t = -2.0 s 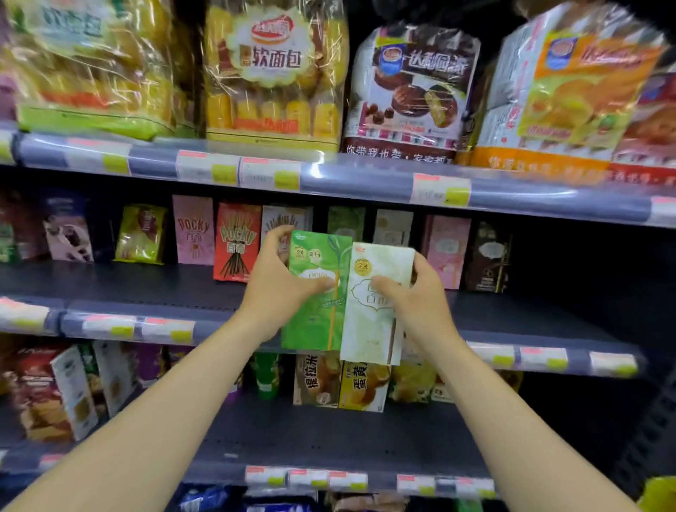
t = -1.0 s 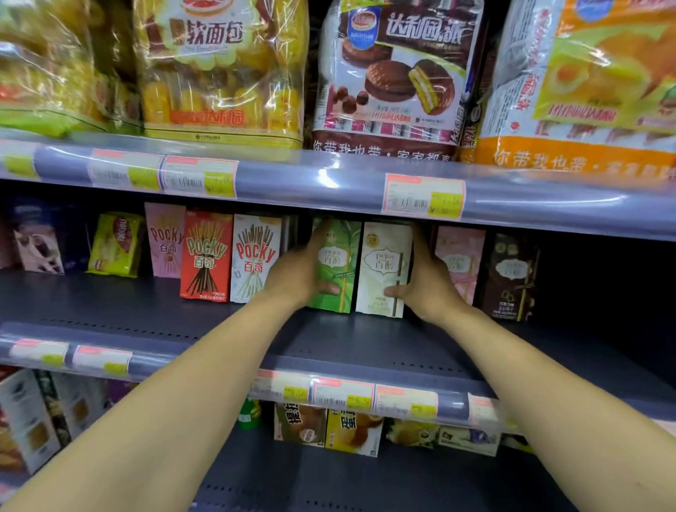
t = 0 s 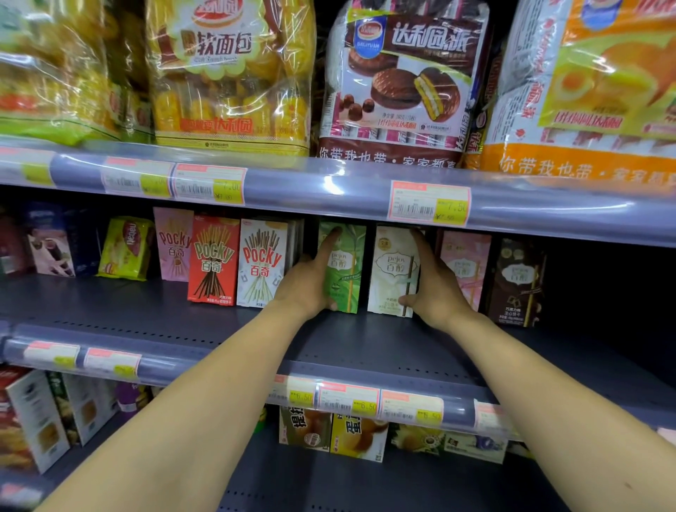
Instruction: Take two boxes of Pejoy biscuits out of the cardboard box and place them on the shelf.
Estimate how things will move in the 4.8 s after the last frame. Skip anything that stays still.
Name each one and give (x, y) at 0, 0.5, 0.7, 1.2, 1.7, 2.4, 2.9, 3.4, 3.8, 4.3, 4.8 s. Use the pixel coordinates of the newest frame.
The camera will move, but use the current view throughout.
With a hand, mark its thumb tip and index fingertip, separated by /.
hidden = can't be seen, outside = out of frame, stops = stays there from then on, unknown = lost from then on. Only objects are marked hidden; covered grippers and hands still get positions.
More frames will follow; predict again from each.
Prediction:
left hand: (336, 308)/(333, 227) (331, 299)/(319, 243) (328, 294)/(317, 278) (225, 376)/(219, 349) outside outside outside outside outside outside outside
right hand: (400, 299)/(415, 228) (402, 306)/(421, 243) (398, 302)/(414, 274) (233, 384)/(257, 347) outside outside outside outside outside outside outside

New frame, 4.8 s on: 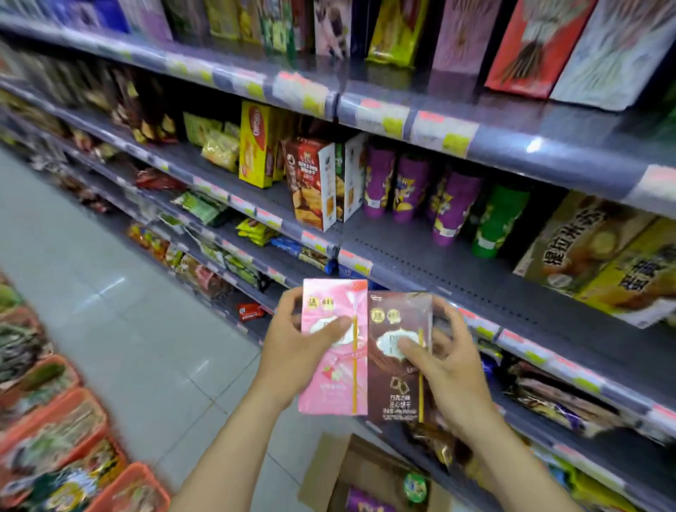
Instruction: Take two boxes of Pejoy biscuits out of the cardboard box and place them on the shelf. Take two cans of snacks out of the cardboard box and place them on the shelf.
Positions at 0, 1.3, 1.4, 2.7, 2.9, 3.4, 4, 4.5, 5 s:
pink Pejoy biscuit box: (334, 346) outside outside outside outside outside outside stops
brown Pejoy biscuit box: (399, 356) hidden hidden outside outside outside hidden hidden hidden
left hand: (347, 325)/(324, 296) outside outside outside outside outside outside (408, 330)/(406, 311) (348, 448)/(349, 438)

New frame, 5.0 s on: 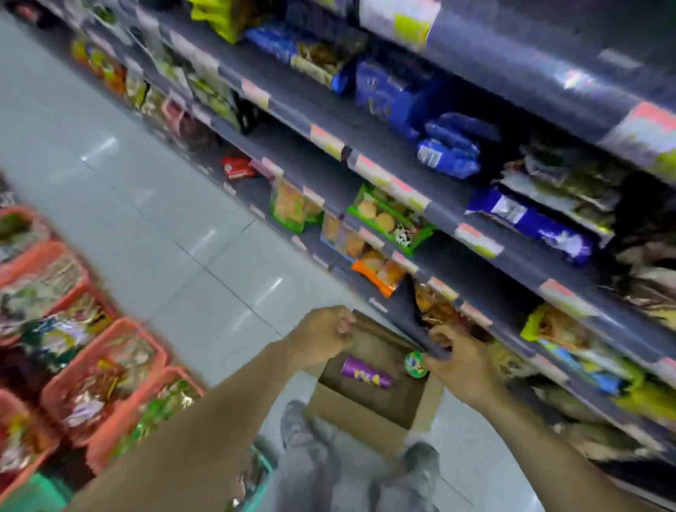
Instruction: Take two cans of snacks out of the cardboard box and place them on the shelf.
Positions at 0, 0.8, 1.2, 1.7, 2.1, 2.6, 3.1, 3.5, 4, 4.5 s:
purple snack can with green lid: (365, 374) (370, 374) (376, 375) (384, 358) (414, 313) hidden outside outside outside outside
purple snack can with green lid: (415, 365) (407, 363) (410, 367) (427, 343) (506, 287) outside outside outside outside outside
left hand: (349, 334)/(352, 322) (352, 385)/(357, 356) (363, 387)/(362, 360) (389, 356)/(370, 317) (422, 295)/(366, 221) unknown
right hand: (420, 361)/(425, 340) (398, 375)/(412, 350) (404, 380)/(420, 349) (408, 357)/(435, 320) (458, 315)/(529, 233) unknown

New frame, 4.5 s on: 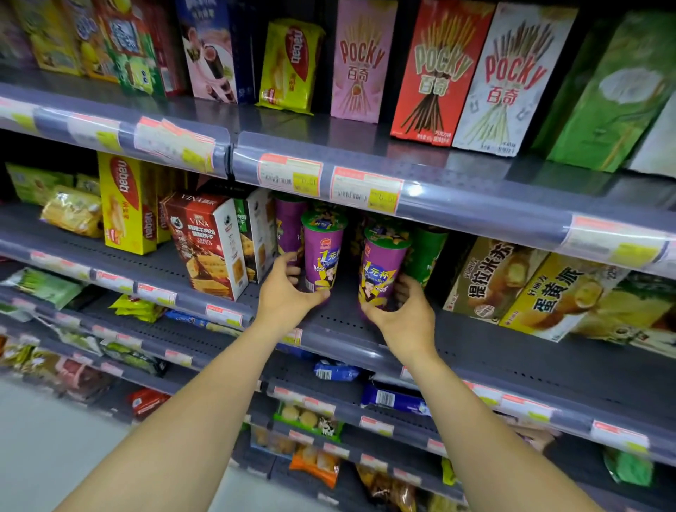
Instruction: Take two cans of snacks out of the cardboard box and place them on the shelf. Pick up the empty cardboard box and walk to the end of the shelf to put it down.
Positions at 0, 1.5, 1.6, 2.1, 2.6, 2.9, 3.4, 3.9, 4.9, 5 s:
left hand: (329, 290)/(297, 256) outside outside outside outside outside outside outside outside outside
right hand: (361, 304)/(395, 277) outside outside outside outside outside/(109, 498) outside outside outside outside

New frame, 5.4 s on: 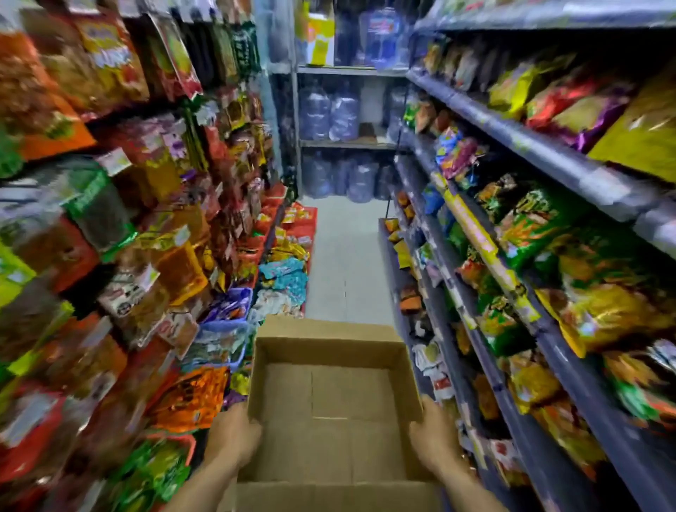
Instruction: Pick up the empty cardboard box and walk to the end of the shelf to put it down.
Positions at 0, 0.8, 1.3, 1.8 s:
open cardboard box: (333, 417) (343, 211) (346, 167) (351, 177)
left hand: (253, 424)/(253, 429) (307, 213)/(306, 218) (320, 166)/(319, 166) (332, 174)/(330, 175)
right hand: (415, 424)/(401, 410) (379, 210)/(376, 207) (373, 167)/(373, 166) (373, 179)/(372, 180)

